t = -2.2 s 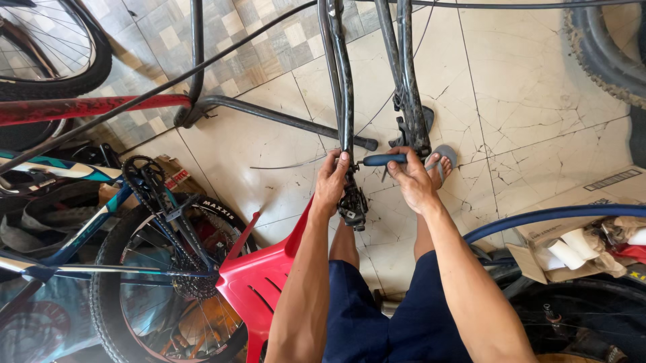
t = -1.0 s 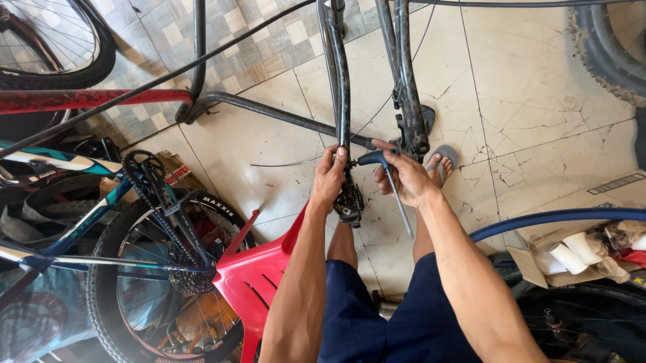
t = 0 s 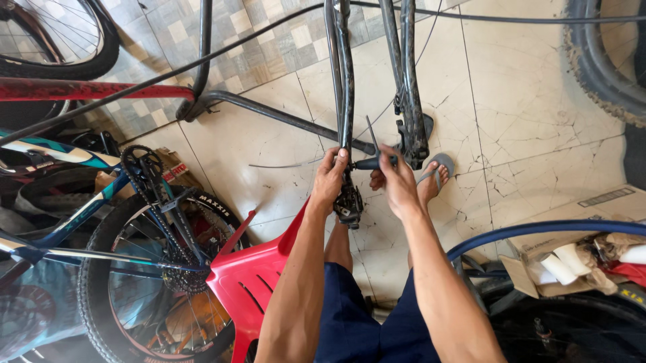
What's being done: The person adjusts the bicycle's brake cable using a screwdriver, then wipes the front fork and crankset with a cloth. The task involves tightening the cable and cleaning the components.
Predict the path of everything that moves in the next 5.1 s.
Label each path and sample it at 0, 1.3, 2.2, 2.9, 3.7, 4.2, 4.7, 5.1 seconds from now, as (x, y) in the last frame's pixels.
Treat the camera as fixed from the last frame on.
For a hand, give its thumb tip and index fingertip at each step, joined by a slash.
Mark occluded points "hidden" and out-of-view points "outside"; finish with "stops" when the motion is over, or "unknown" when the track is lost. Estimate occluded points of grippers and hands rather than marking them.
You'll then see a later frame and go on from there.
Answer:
right hand: (383, 157)/(378, 147) (387, 138)/(383, 155) (382, 165)/(390, 162) (388, 155)/(377, 154) (404, 154)/(387, 144) (413, 181)/(394, 166) (398, 154)/(373, 173) (409, 143)/(371, 145)

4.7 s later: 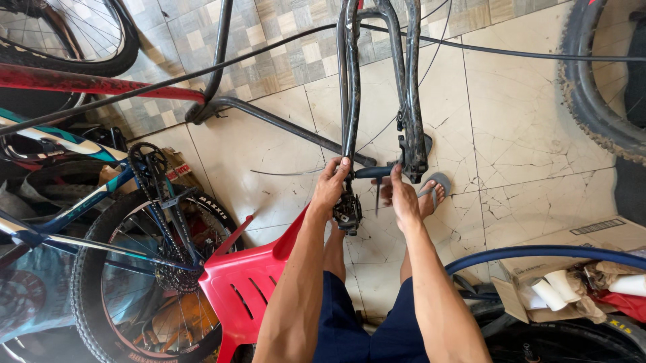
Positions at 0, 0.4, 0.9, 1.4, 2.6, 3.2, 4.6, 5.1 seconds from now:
left hand: (345, 159)/(350, 164) (348, 160)/(351, 165) (346, 160)/(350, 166) (347, 159)/(351, 164) (358, 164)/(348, 158) (369, 119)/(362, 140) (363, 119)/(358, 136) (363, 120)/(358, 138)
right hand: (399, 166)/(374, 184) (410, 156)/(373, 156) (385, 187)/(373, 190) (380, 202)/(383, 188) (375, 133)/(378, 157) (397, 165)/(373, 165) (387, 117)/(379, 152) (399, 111)/(390, 144)

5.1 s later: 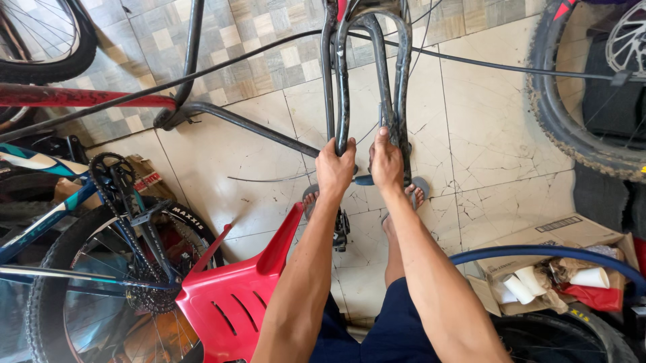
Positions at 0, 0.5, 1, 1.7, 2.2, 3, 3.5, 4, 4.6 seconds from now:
blue T-handle hex wrench: (366, 180) (389, 197) (420, 211) (435, 214) (455, 183) (458, 185) (399, 190) (381, 189) (377, 187)
left hand: (351, 139)/(346, 156) (358, 145)/(341, 152) (319, 163)/(293, 136) (320, 165)/(301, 138) (321, 171)/(305, 141) (380, 183)/(368, 153) (391, 195)/(381, 169) (384, 190)/(378, 186) (371, 178)/(366, 177)
right hand: (387, 130)/(377, 161) (401, 157)/(382, 168) (437, 167)/(412, 176) (450, 165)/(421, 176) (484, 119)/(439, 133) (475, 129)/(438, 143) (410, 158)/(391, 162) (399, 165)/(395, 157) (405, 172)/(398, 168)

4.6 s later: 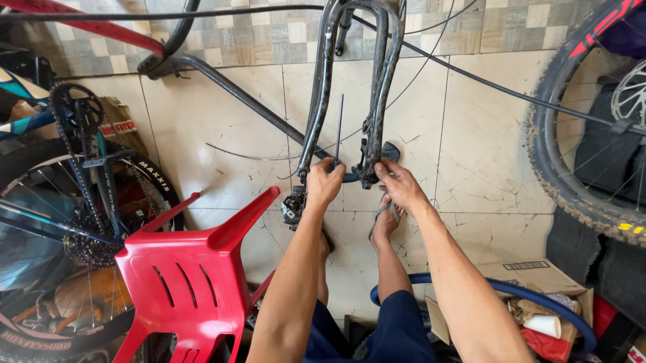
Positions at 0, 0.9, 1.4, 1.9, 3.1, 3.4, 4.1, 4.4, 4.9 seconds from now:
left hand: (341, 165)/(337, 163) (344, 152)/(338, 150) (343, 157)/(338, 151) (344, 164)/(345, 163) (341, 185)/(338, 170) (339, 169)/(341, 150) (341, 180)/(347, 177) (331, 150)/(349, 170) (339, 158)/(343, 151)
right hand: (377, 165)/(373, 162) (380, 156)/(370, 155) (380, 153)/(368, 158) (380, 152)/(369, 158) (382, 148)/(370, 157) stops

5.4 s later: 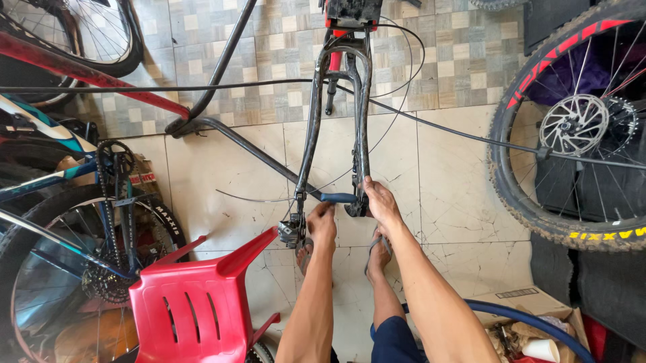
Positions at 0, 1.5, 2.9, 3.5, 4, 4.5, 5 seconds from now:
left hand: (331, 207)/(329, 201) (340, 197)/(339, 184) (327, 185)/(333, 182) (326, 207)/(344, 220) (339, 186)/(342, 181) (351, 151)/(332, 143) (356, 217)/(350, 199)

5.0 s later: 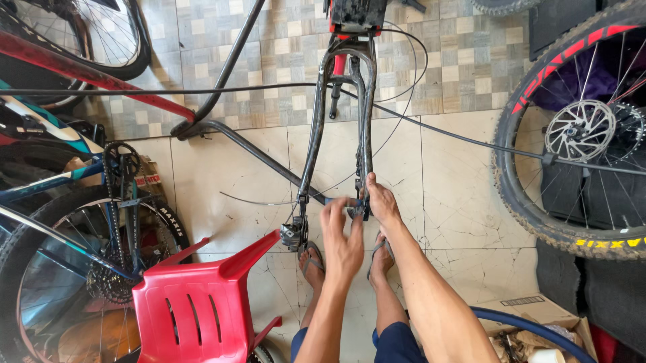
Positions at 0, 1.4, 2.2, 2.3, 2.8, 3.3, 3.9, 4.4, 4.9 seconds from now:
blue T-handle hex wrench: (344, 203) (346, 205) (349, 205) (350, 206) (349, 204) (346, 205) (345, 207) (337, 207) (343, 241)
left hand: (356, 218)/(351, 199) (364, 229)/(349, 228) (362, 232)/(351, 234) (361, 231)/(351, 235) (362, 226)/(355, 232) (348, 227)/(353, 232) (346, 225)/(347, 226) (334, 223)/(341, 232) (340, 256)/(342, 259)
right hand: (372, 171)/(360, 190) (379, 167)/(366, 184) (380, 166)/(367, 183) (381, 167)/(368, 183) (381, 167)/(368, 185) (370, 173)/(363, 189) (360, 185)/(363, 192) (361, 189)/(364, 191) (361, 192)/(366, 189)

